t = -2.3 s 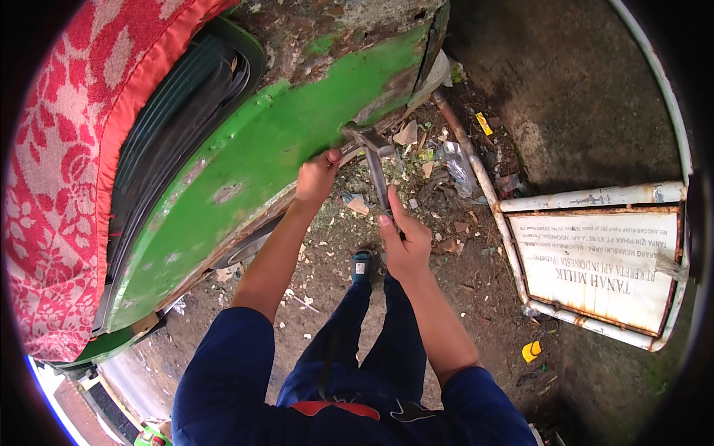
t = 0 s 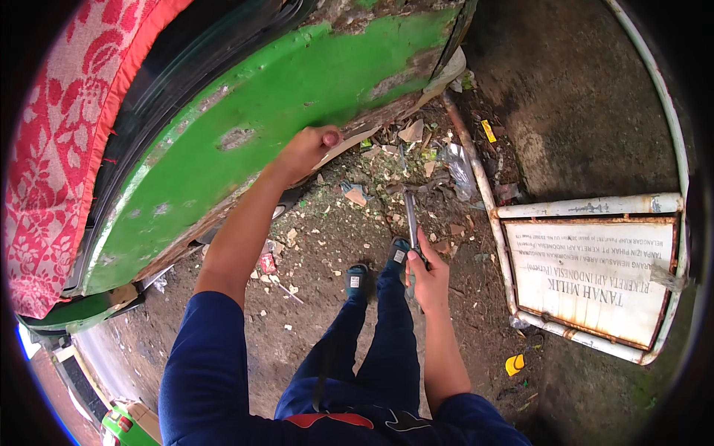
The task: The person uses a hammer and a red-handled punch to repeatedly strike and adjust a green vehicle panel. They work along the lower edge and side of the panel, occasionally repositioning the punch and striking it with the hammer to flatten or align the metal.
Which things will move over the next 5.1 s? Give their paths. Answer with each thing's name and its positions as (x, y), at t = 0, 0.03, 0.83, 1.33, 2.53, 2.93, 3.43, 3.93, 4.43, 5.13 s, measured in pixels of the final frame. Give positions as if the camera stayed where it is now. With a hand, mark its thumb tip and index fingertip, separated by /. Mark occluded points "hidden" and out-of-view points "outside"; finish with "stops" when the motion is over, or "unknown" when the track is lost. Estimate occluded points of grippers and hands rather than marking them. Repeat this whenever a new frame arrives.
metal hammer: (411, 216) (409, 214) (384, 151) (411, 182) (415, 195) (367, 136) (370, 124) (359, 136) (343, 153) (400, 171)
red-handled punch: (329, 137) (330, 134) (343, 124) (295, 142) (321, 135) (334, 121) (331, 122) (331, 128) (322, 130) (324, 171)
left hand: (333, 142)/(338, 136) (333, 140)/(338, 135) (345, 132)/(341, 130) (318, 140)/(316, 137) (339, 135)/(329, 135) (344, 129)/(334, 129) (342, 129)/(334, 128) (342, 133)/(333, 131) (338, 132)/(331, 132) (334, 167)/(330, 159)
right hand: (410, 252)/(417, 231) (408, 250)/(416, 229) (383, 191)/(391, 163) (408, 215)/(418, 191) (411, 228)/(419, 205) (381, 179)/(383, 146) (373, 175)/(375, 141) (370, 182)/(373, 151) (361, 186)/(363, 157) (404, 213)/(410, 185)

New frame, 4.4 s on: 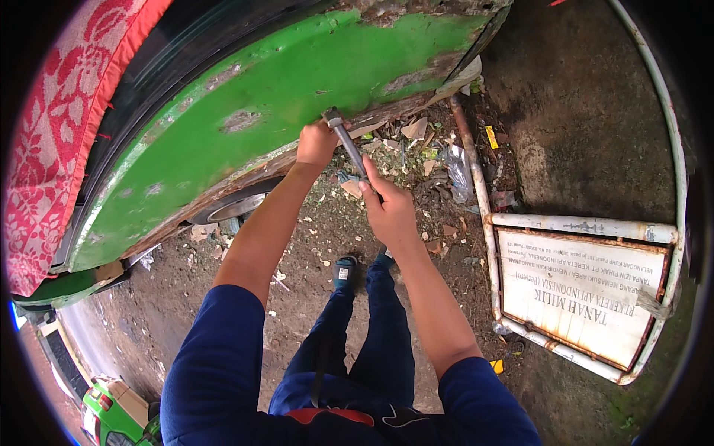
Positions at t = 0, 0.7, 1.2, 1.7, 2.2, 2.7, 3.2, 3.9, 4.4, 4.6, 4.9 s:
metal hammer: (351, 151) (408, 175) (420, 215) (457, 280) (474, 306) (477, 324) (427, 337) (260, 350) (202, 338) (178, 316) (137, 278)
red-handled punch: (329, 123) (326, 165) (301, 183) (262, 264) (237, 287) (240, 348) (228, 371) (159, 362) (155, 357) (146, 352) (122, 334)
left hand: (346, 126)/(338, 126) (337, 162)/(333, 153) (313, 178)/(311, 170) (275, 257)/(272, 250) (248, 284)/(244, 275) (255, 341)/(249, 332) (238, 366)/(233, 357) (160, 357)/(157, 351) (154, 352)/(152, 346) (145, 346)/(144, 340) (118, 326)/(119, 321)
right hand: (367, 187)/(372, 157) (408, 218)/(417, 190) (410, 256)/(427, 224) (455, 323)/(468, 301) (462, 345)/(475, 327) (470, 353)/(474, 341) (436, 363)/(440, 350) (286, 375)/(280, 365) (227, 365)/(227, 359) (201, 343)/(200, 334) (155, 303)/(155, 292)

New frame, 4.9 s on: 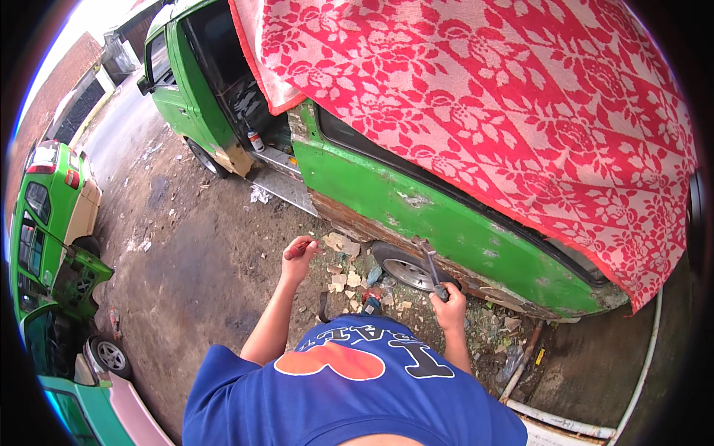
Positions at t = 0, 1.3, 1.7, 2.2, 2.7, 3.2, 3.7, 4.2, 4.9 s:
metal hammer: (433, 269) (343, 194) (336, 200) (335, 201) (331, 197) (333, 197) (331, 193) (330, 188) (297, 148)
red-handled punch: (300, 248) (265, 136) (264, 132) (261, 123) (295, 145) (296, 142) (295, 141) (293, 136) (310, 115)
left hand: (314, 242)/(314, 240) (273, 137)/(274, 133) (274, 130)/(276, 127) (274, 120)/(276, 115) (298, 145)/(301, 140) (304, 140)/(303, 134) (304, 142)/(294, 133) (302, 133)/(293, 126) (315, 120)/(308, 116)
right hand: (431, 295)/(435, 290) (326, 217)/(332, 212) (318, 224)/(324, 219) stops

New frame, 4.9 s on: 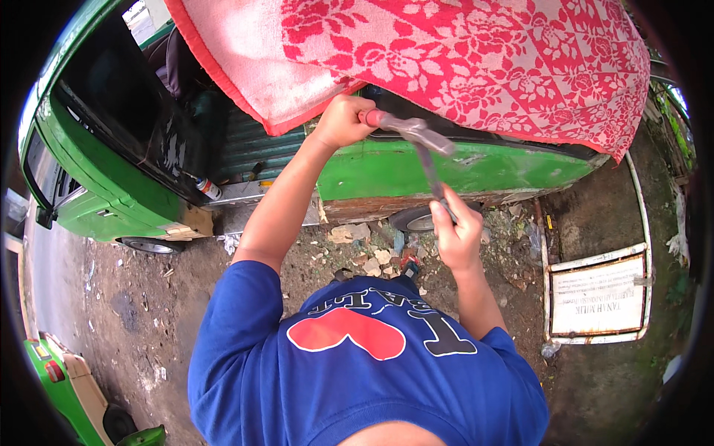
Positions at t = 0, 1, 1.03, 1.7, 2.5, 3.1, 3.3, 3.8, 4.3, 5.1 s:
metal hammer: (428, 167) (476, 179) (477, 179) (460, 182) (486, 175) (488, 156) (468, 159) (463, 164) (454, 174) (473, 202)
red-handled punch: (367, 116) (391, 129) (391, 128) (397, 121) (408, 119) (406, 113) (394, 114) (375, 153) (371, 155) (383, 140)
left hand: (379, 121)/(362, 119) (403, 122)/(378, 124) (403, 122)/(378, 124) (404, 118)/(392, 117) (407, 125)/(402, 122) (405, 115)/(399, 112) (396, 115)/(391, 113) (389, 139)/(370, 143) (382, 135)/(363, 142) (393, 125)/(377, 131)
right hand: (437, 206)/(439, 185) (476, 210)/(465, 199) (477, 210)/(466, 200) (457, 213)/(451, 201) (473, 205)/(484, 183) (470, 184)/(475, 162) (465, 188)/(468, 166) (460, 195)/(464, 172) (452, 206)/(455, 181) (445, 225)/(457, 198)

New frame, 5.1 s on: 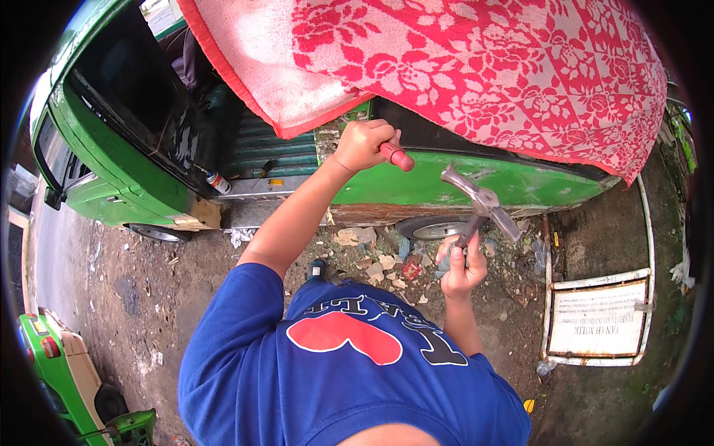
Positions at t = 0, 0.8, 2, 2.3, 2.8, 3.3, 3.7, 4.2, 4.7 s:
metal hammer: (474, 222) (469, 204) (437, 211) (435, 210) (430, 210) (399, 201) (424, 195) (447, 203) (436, 201)
red-handled punch: (389, 152) (381, 159) (350, 178) (347, 174) (353, 165) (361, 150) (367, 144) (356, 175) (355, 170)
left hand: (400, 137)/(384, 143) (390, 143)/(372, 151) (376, 162)/(350, 161) (370, 157)/(352, 156) (375, 143)/(353, 150) (376, 128)/(357, 140) (382, 126)/(363, 138) (373, 149)/(355, 157) (373, 145)/(354, 153)
right hand: (444, 243)/(458, 217) (453, 234)/(451, 228) (431, 241)/(430, 233) (429, 239)/(429, 231) (428, 242)/(434, 225) (411, 238)/(416, 216) (426, 233)/(436, 210) (440, 239)/(450, 212) (431, 237)/(441, 211)

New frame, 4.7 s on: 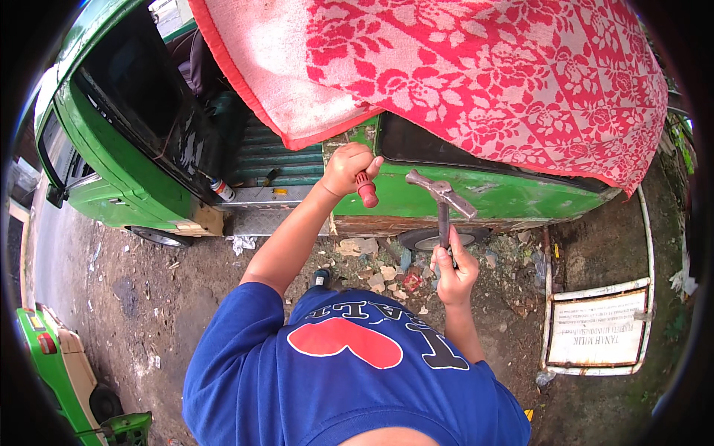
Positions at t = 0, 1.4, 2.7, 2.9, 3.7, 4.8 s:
metal hammer: (443, 216) (421, 207) (445, 243) (404, 224) (452, 217) (406, 221)
red-handled punch: (364, 184) (382, 154) (368, 172) (376, 170) (378, 182) (376, 173)
left hand: (382, 160)/(363, 167) (393, 135)/(373, 149) (384, 148)/(363, 158) (387, 145)/(366, 156) (390, 156)/(370, 165) (387, 149)/(366, 159)
right hand: (437, 251)/(447, 226) (427, 245)/(434, 226) (433, 264)/(447, 245) (422, 254)/(425, 234) (442, 251)/(455, 227) (416, 262)/(419, 246)

